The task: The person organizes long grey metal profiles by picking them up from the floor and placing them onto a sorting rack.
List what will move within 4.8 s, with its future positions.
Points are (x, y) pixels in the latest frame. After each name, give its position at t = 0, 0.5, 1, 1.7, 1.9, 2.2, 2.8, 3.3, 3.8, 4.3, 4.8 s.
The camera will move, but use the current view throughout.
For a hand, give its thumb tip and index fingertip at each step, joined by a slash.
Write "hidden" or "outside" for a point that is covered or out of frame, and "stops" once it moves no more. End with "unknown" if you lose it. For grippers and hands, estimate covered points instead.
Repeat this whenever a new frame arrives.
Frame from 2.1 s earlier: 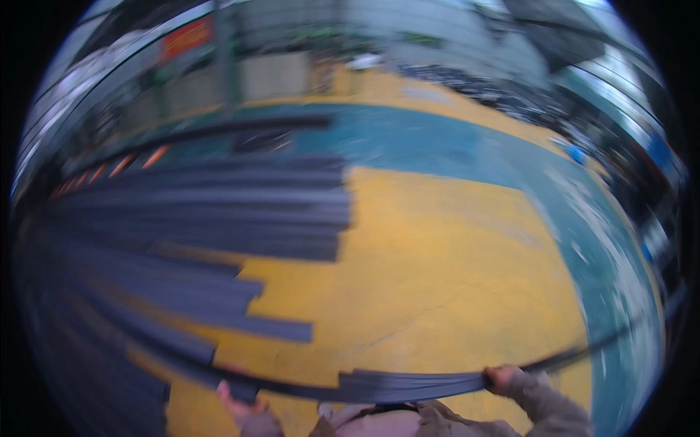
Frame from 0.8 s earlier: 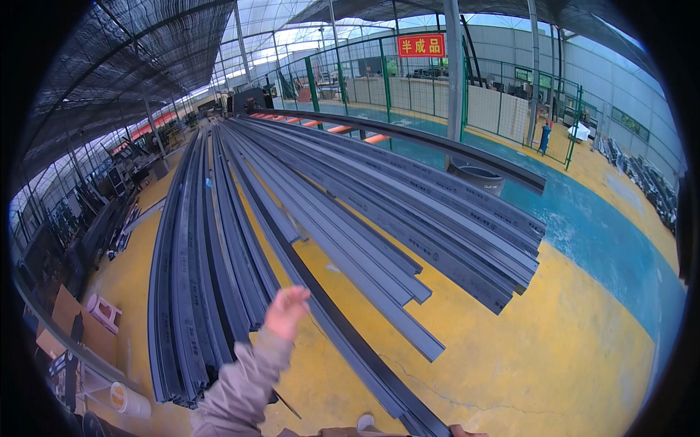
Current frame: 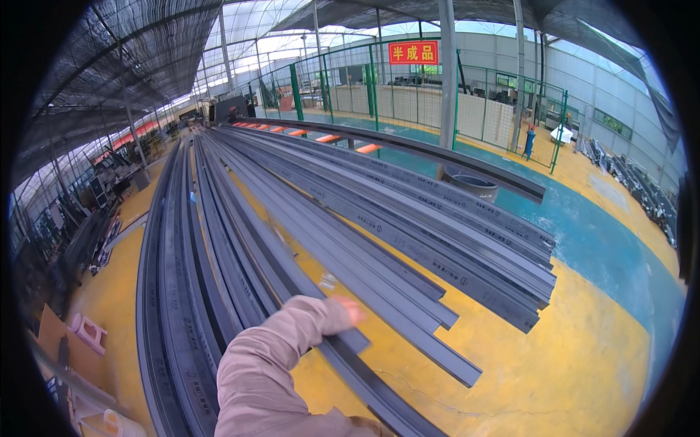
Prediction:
long black strip: (273, 280) (319, 325) (404, 415) (361, 351) (363, 352) (380, 365) (373, 363) (363, 351) (333, 313) (309, 306) outside
long grey metal profile: (260, 279) (260, 279) (260, 279) (302, 309) (298, 305) (325, 324) (341, 342) (366, 374) (420, 397) stops
long grey metal profile: (284, 260) (346, 329) (458, 371) (400, 380) (400, 380) (400, 380) (400, 380) (400, 380) (400, 380) (319, 299) (442, 380)
left hand: (363, 322)/(358, 321) (439, 381)/(423, 382) (423, 356)/(409, 362) (354, 360)/(356, 355) (353, 356)/(354, 353) (366, 358)/(367, 358) (388, 388)/(387, 386) (425, 421)/(425, 417) (418, 355)/(416, 362) (397, 350)/(394, 347) (433, 399)/(437, 394)

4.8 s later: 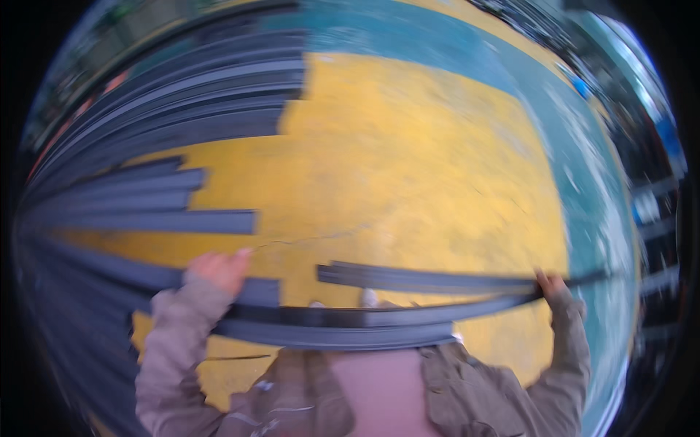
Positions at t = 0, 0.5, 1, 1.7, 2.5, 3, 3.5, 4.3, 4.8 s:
long black strip: (317, 317) (323, 324) (317, 319) (301, 318) (185, 294) (176, 300) (165, 274) (134, 299) (168, 38)
long grey metal profile: (235, 330) (235, 330) (235, 330) (235, 330) (235, 330) (235, 330) (157, 310) (120, 310) outside
long grey metal profile: (142, 276) (227, 260) (207, 257) (199, 251) (201, 267) (177, 276) (162, 268) (134, 269) outside
left hand: (242, 266)/(243, 258) (342, 266)/(320, 280) (312, 257)/(296, 270) (336, 266)/(317, 272) (338, 270)/(317, 279) (313, 244)/(314, 249) (246, 306)/(222, 308) (224, 347)/(216, 294) outside
right hand: (537, 273)/(537, 286) (509, 287)/(510, 292) (451, 295)/(452, 293) (539, 282)/(540, 289) (514, 263)/(486, 259) (356, 267)/(343, 266) (299, 272)/(295, 265) (259, 293)/(230, 282) outside

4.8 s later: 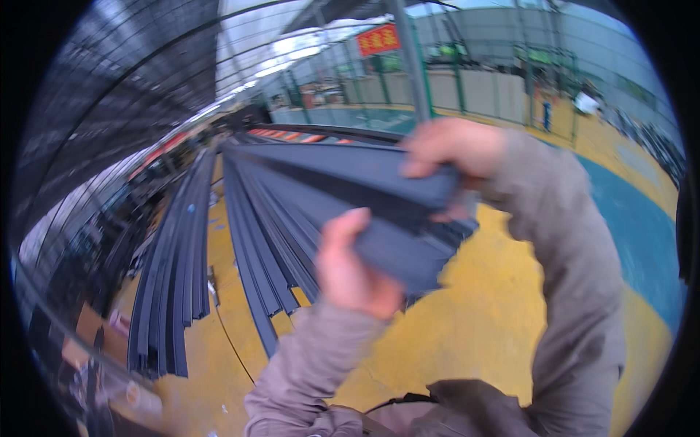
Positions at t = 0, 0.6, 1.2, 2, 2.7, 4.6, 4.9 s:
long black strip: (323, 184) (396, 203) (414, 240) (364, 206) (364, 206) hidden hidden
long grey metal profile: (312, 205) (399, 207) (409, 246) (355, 217) (355, 217) hidden hidden
long grey metal profile: (334, 162) (403, 195) (426, 232) (375, 194) (375, 194) hidden hidden
bundle of grey metal profiles: (197, 257) (197, 257) (197, 257) (197, 257) (197, 257) (188, 282) (190, 280)
long grey metal profile: (246, 273) (246, 273) (246, 273) (246, 273) (250, 281) (236, 263) (236, 263)
left hand: (361, 209)/(388, 193) (545, 256)/(530, 276) (534, 292)/(523, 298) (411, 249)/(397, 240) (289, 348)/(295, 350) (209, 348)/(198, 341) (224, 354)/(202, 345)
right hand: (414, 173)/(403, 180) (548, 243)/(550, 253) (547, 281)/(540, 292) (446, 230)/(436, 218) (339, 358)/(333, 347) (222, 348)/(223, 348) (222, 339)/(233, 331)

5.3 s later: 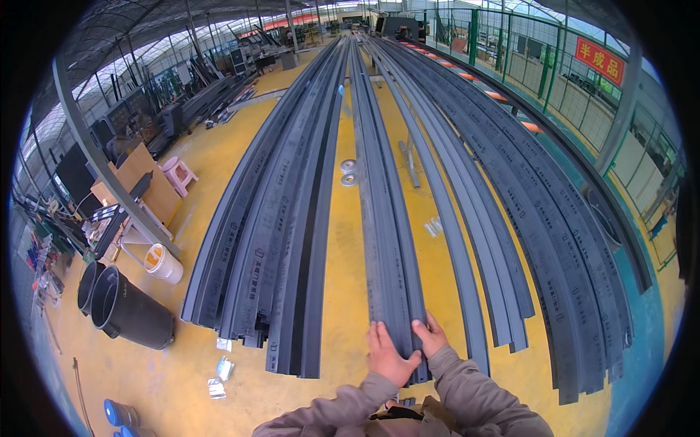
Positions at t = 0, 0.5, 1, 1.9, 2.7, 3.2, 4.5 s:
bundle of grey metal profiles: (386, 219) (350, 218) (343, 217) (372, 284) stops
long grey metal profile: (406, 219) (370, 217) (392, 214) (418, 300) hidden hidden (424, 321)
left hand: (416, 352)/(379, 323) (359, 341)/(347, 312) (361, 346)/(351, 318) (408, 395)/(417, 389) outside/(343, 431) outside/(348, 435) (429, 402)/(429, 400)
right hand: (415, 320)/(417, 309) (360, 317)/(372, 299) (391, 321)/(404, 300) (451, 416)/(448, 403) outside outside outside

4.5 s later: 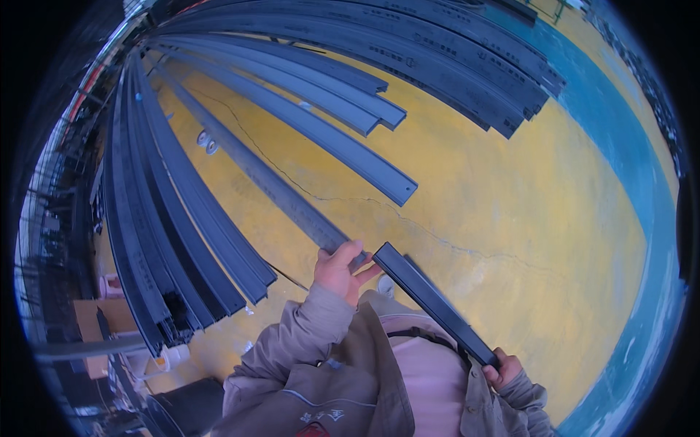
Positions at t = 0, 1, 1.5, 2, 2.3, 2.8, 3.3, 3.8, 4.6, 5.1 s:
long grey metal profile: (262, 178) (262, 169) (263, 168) (264, 173) (267, 173) (295, 181) (296, 147) (303, 143) (297, 148) (303, 146)
long grey metal profile: (306, 122) (306, 122) (306, 122) (306, 122) (306, 122) (306, 122) (292, 117) (289, 129) stops
long black strip: (470, 341) (474, 344) (479, 348) (488, 347) (430, 275) (454, 304) (494, 339) stops
left hand: (352, 241)/(354, 241) (345, 236)/(351, 240) (347, 235)/(352, 235) (347, 238)/(353, 237) (358, 254)/(367, 244) (381, 306)/(381, 303) (413, 180)/(380, 180) (399, 191)/(364, 194) stops
right hand: (483, 369)/(493, 361) (478, 365)/(490, 356) (475, 365)/(487, 356) (485, 363)/(499, 353) (412, 293)/(432, 294) (460, 322)/(468, 317) (505, 347)/(511, 351) (506, 351)/(515, 357) stops

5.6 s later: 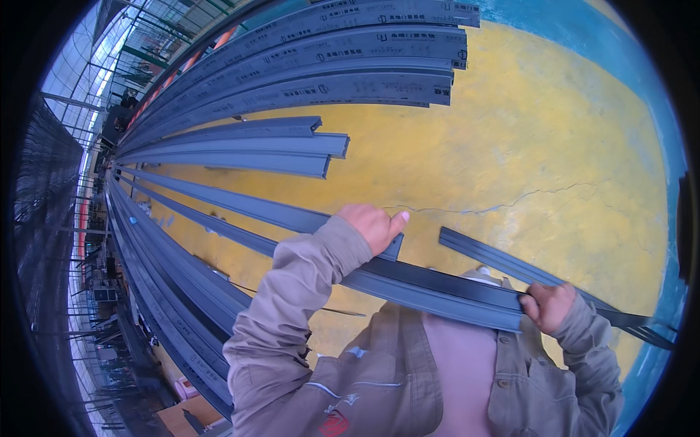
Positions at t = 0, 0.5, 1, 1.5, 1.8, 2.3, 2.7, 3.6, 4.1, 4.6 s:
long grey metal profile: (260, 243) (244, 235) (241, 240) (244, 251) (253, 256) (263, 251) (241, 259) (248, 253) (259, 251) (259, 251)
long grey metal profile: (268, 211) (257, 211) (243, 220) stops
long black strip: (509, 299) (438, 278) (476, 279) (478, 277) (473, 265) (478, 250) (468, 250) (379, 244) (331, 242) (323, 231)
left hand: (403, 220)/(374, 236) (378, 212)/(360, 220) (318, 250)/(299, 252) (310, 260)/(313, 249) (302, 266)/(308, 243) (311, 257)/(310, 239) (288, 269)/(298, 240) (297, 260)/(299, 240) (295, 261)/(299, 240) (304, 258)/(305, 237)
right hand: (523, 301)/(533, 301) (442, 296)/(448, 273) (572, 316)/(574, 301) (587, 320)/(590, 311) (581, 322)/(583, 307) (600, 318)/(603, 310) (614, 324)/(615, 317) (538, 310)/(533, 280) (473, 299)/(465, 263) (485, 293)/(478, 270)

